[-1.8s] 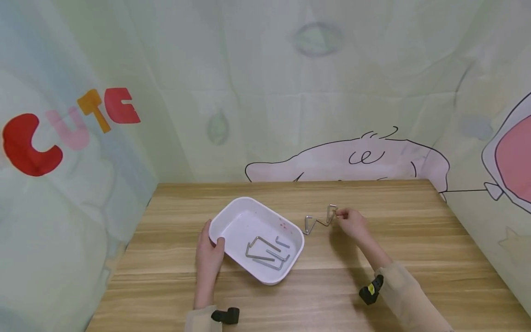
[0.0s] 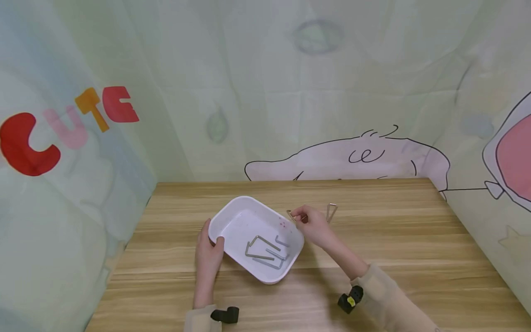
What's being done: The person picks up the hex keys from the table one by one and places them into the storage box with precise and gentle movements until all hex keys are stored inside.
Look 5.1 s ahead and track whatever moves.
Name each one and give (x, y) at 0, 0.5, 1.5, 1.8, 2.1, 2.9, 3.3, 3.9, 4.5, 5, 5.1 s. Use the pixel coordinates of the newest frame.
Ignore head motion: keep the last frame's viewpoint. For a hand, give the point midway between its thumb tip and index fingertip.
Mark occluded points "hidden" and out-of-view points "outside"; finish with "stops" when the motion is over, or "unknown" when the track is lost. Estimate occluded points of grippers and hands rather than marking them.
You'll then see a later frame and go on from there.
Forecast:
brass-colored hex key: (293, 216) (280, 229) (266, 243) (265, 246) (265, 249) (270, 250) stops
right hand: (283, 217) (271, 230) (261, 244) (259, 246) (258, 247) (266, 235) (271, 232) (283, 226) (295, 224) stops

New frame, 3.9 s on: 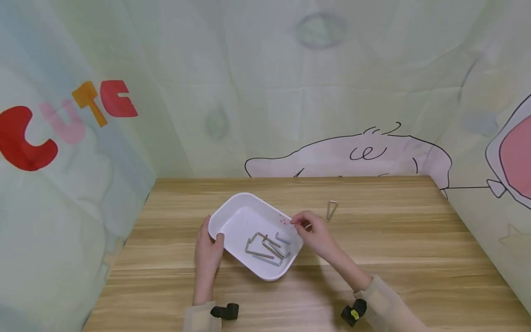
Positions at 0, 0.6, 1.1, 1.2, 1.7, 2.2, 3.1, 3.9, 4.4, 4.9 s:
right hand: (284, 224) (295, 221) (297, 223) (297, 223) (300, 226) (301, 226) (296, 225) (297, 225) (299, 224) (296, 217)

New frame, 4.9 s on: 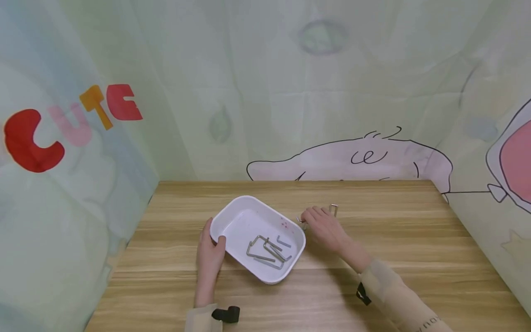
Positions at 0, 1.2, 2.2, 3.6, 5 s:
silver hex key: (304, 226) (275, 246) (261, 259) (260, 267) (262, 270)
right hand: (297, 220) (264, 240) (252, 260) (251, 257) (277, 242)

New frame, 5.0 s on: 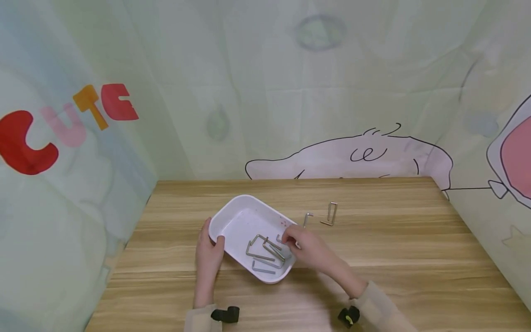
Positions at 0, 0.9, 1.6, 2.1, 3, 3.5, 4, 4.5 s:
right hand: (276, 242) (290, 223) (293, 220) stops

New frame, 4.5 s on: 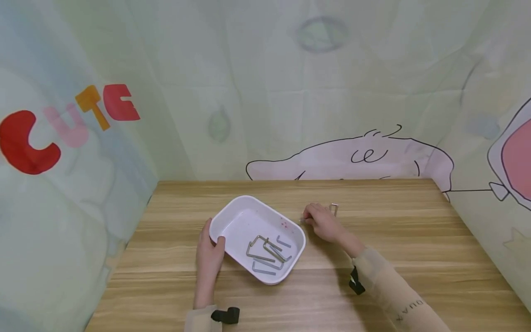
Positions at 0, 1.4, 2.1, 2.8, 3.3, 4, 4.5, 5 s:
silver hex key: (303, 219) (293, 216) (282, 226) (278, 240) (279, 248) (279, 251) stops
right hand: (295, 218) (284, 215) (272, 224) (265, 238) (268, 247) (267, 245) (267, 243) (272, 241)

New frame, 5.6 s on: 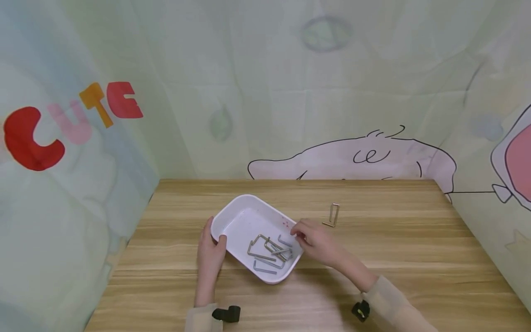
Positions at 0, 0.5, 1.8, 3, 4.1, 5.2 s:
right hand: (284, 235) (295, 234) (322, 219) (328, 219) (327, 220) (325, 224)

